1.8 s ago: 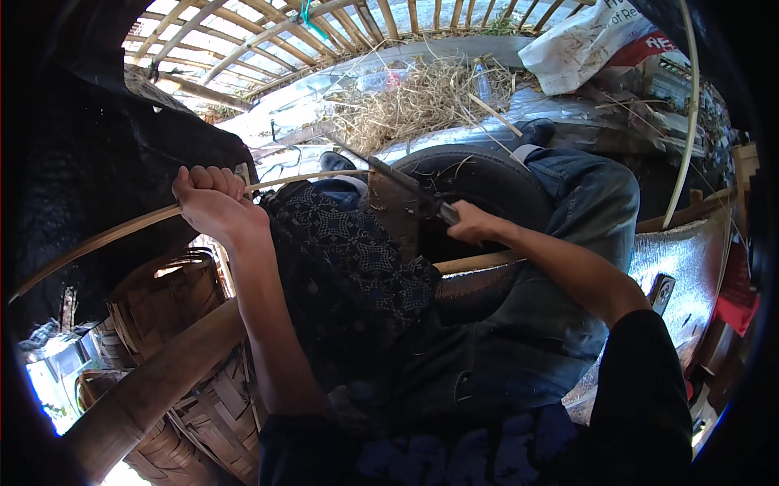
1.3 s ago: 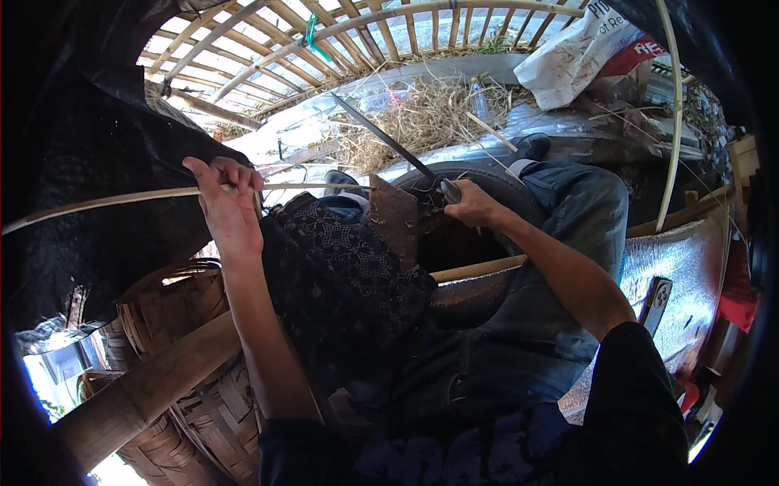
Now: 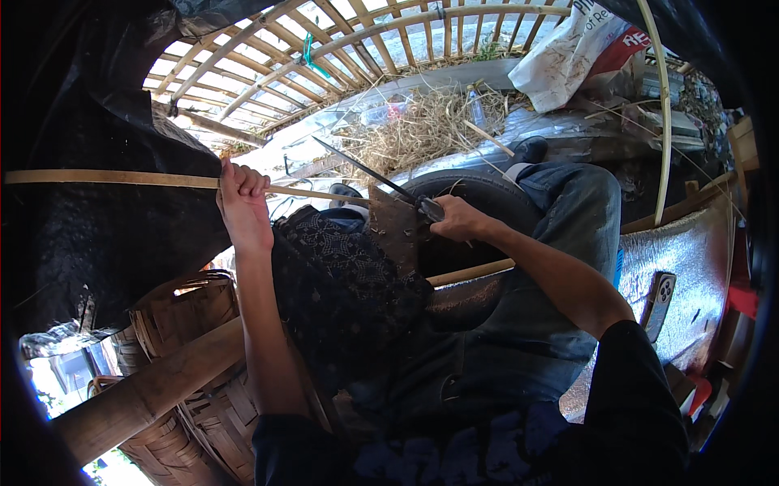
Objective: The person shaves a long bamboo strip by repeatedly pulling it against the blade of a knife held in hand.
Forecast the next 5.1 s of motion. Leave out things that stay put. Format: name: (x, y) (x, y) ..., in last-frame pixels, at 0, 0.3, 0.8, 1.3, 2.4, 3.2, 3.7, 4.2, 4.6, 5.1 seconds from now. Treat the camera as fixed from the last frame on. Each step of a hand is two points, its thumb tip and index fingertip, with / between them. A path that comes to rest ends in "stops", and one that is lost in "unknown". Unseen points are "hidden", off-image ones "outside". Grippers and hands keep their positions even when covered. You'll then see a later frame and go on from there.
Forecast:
long knife: (377, 176) (377, 178) (380, 169) (379, 177) (381, 173) (366, 168) (368, 168) (387, 196) (389, 199) (368, 177)
long bamboo strip: (207, 182) (213, 183) (209, 175) (204, 214) (211, 192) (211, 215) (209, 220) (209, 226) (208, 226) (198, 213)
left hand: (218, 161)/(238, 189) (229, 161)/(248, 186) (213, 144)/(235, 173) (198, 189)/(229, 214) (216, 157)/(230, 193) (205, 179)/(224, 212) (212, 186)/(229, 220) (206, 195)/(224, 227) (207, 194)/(224, 225) (211, 180)/(229, 213)
right hand: (436, 225)/(437, 219) (434, 224)/(437, 218) (433, 221)/(439, 216) (433, 225)/(437, 220) (433, 223)/(437, 218) (431, 230)/(432, 227) (430, 226)/(432, 223) (437, 237)/(439, 234) (440, 245)/(442, 242) (414, 252)/(416, 248)

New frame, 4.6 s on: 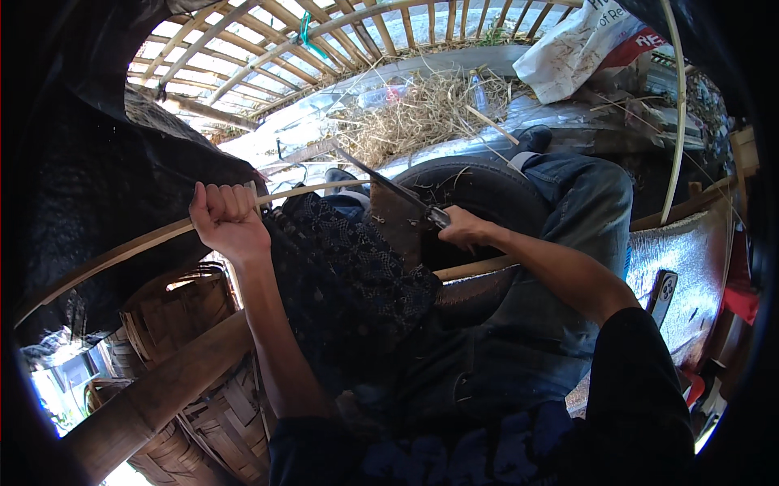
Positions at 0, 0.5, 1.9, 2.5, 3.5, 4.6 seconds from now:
long knife: (391, 186) (374, 164) (345, 168) (355, 166) (354, 159) (328, 139)
long bamboo strip: (197, 221) (185, 207) (176, 156) (171, 169) (175, 173) (182, 172)
left hand: (195, 185)/(215, 219) (199, 169)/(220, 205) (238, 133)/(252, 166) (233, 143)/(249, 170) (227, 144)/(239, 177) (228, 141)/(238, 176)
right hand: (444, 235)/(446, 232) (423, 245)/(425, 240) (393, 256)/(385, 243) (399, 238)/(396, 232) (398, 233)/(397, 230) (396, 228)/(389, 223)

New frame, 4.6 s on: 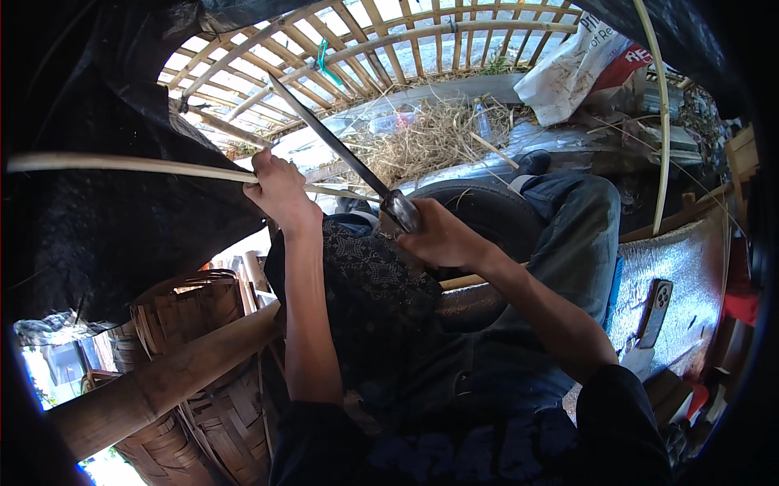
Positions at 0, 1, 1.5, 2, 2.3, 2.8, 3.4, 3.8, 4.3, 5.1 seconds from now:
long knife: (348, 157) (366, 165) (371, 145) (406, 155) (392, 166) (386, 167) (388, 167) (363, 157) (364, 154) (360, 167)
long bamboo strip: (219, 174) (227, 182) (227, 178) (237, 196) (236, 186) (242, 183) (244, 183) (244, 177) (246, 185) (240, 192)
left hand: (261, 151)/(269, 182) (255, 155)/(264, 188) (254, 153)/(264, 186) (253, 162)/(267, 198) (251, 157)/(261, 195) (267, 148)/(271, 191) (271, 149)/(272, 190) (279, 145)/(278, 186) (279, 151)/(279, 191) (264, 159)/(270, 198)
right hand: (405, 238)/(399, 233) (418, 239)/(420, 237) (432, 210)/(433, 207) (454, 213)/(453, 209) (443, 223)/(441, 219) (440, 227)/(439, 222) (439, 226)/(437, 222) (424, 229)/(426, 224) stops

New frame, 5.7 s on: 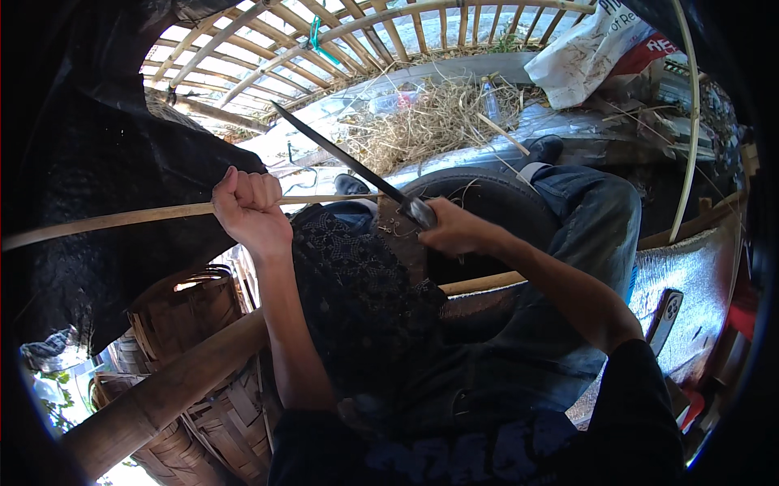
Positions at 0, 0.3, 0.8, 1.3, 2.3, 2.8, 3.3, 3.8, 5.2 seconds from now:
long knife: (355, 165) (361, 186) (364, 187) (365, 186) (402, 203) (403, 156) (405, 192) (403, 183) (367, 175)
long bamboo strip: (207, 208) (202, 214) (199, 206) (207, 203) (205, 198) (194, 207) (197, 171) (206, 201) (205, 190)
left hand: (228, 171)/(240, 211) (245, 173)/(255, 214) (236, 168)/(247, 207) (230, 166)/(243, 206) (218, 162)/(231, 197) (213, 176)/(245, 200) (236, 153)/(240, 203) (250, 168)/(257, 209) (248, 155)/(254, 202)
right hand: (423, 236)/(424, 233) (425, 237)/(424, 229) (433, 238)/(430, 228) (441, 231)/(437, 224) (458, 239)/(457, 233) (455, 226)/(456, 217) (451, 273)/(455, 271) (454, 268)/(455, 262) (432, 278)/(427, 268)

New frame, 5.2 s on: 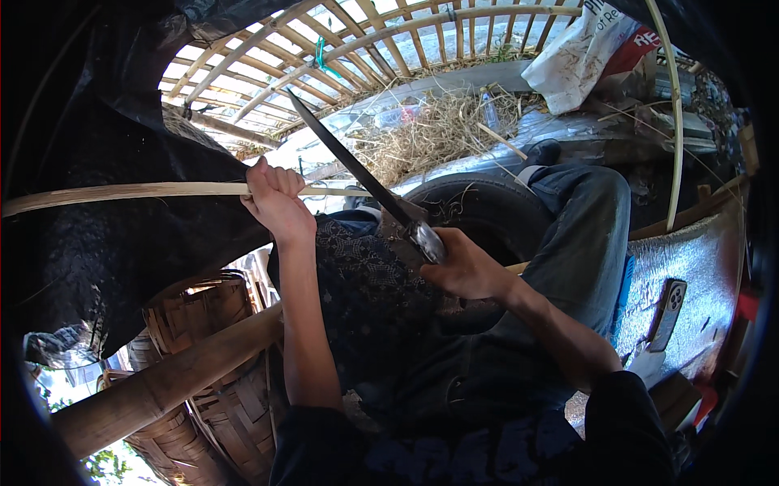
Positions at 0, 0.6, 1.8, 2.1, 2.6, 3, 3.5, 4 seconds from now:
long knife: (364, 177) (365, 196) (371, 194) (349, 166) (397, 160) (368, 172) (359, 178) (344, 185)
long bamboo strip: (222, 188) (228, 176) (233, 164) (234, 174) (237, 194) (234, 185) (236, 177) (226, 192)
left hand: (260, 159)/(264, 200) (270, 151)/(271, 192) (277, 143)/(278, 184) (272, 146)/(274, 187) (275, 159)/(278, 204) (270, 156)/(274, 198) (266, 153)/(269, 189) (256, 163)/(260, 198)
right hand: (425, 270)/(422, 261) (411, 272)/(410, 260) (418, 262)/(417, 251) (415, 256)/(413, 243) (440, 237)/(443, 235) (429, 256)/(430, 250) (418, 260)/(417, 253) (418, 258)/(418, 249)

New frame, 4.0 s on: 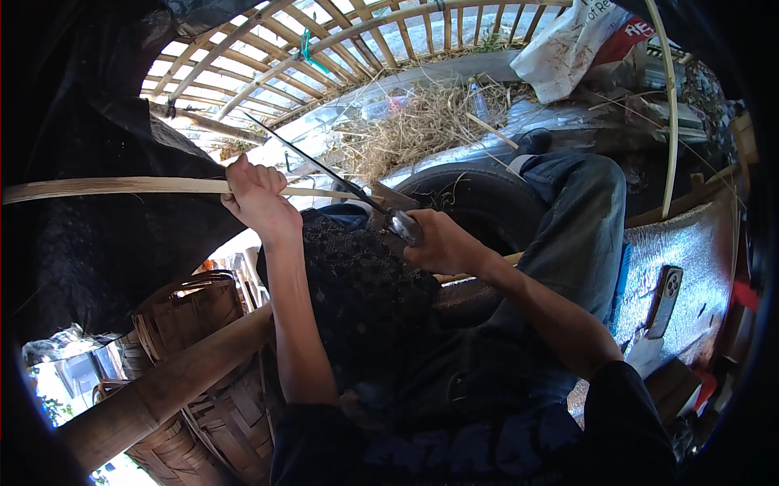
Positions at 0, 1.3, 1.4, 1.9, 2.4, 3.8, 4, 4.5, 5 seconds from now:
long knife: (335, 176) (397, 202) (390, 197) (386, 197) (368, 188) (394, 188) (371, 166) (378, 165) (395, 169)
long bamboo strip: (211, 186) (222, 210) (218, 208) (225, 207) (219, 212) (218, 208) (218, 208) (211, 210) (197, 187)
left hand: (242, 154)/(247, 192) (234, 171)/(251, 215) (230, 172)/(246, 216) (242, 166)/(255, 212) (233, 174)/(247, 217) (233, 173)/(245, 214) (232, 171)/(243, 213) (193, 218)/(233, 211) (240, 171)/(256, 177)
right hand: (413, 250)/(413, 241) (461, 234)/(459, 227) (456, 231)/(454, 223) (448, 232)/(448, 227) (441, 229)/(439, 222) (457, 228)/(457, 221) (445, 223)/(443, 214) (445, 221)/(443, 213) (439, 251)/(444, 255)

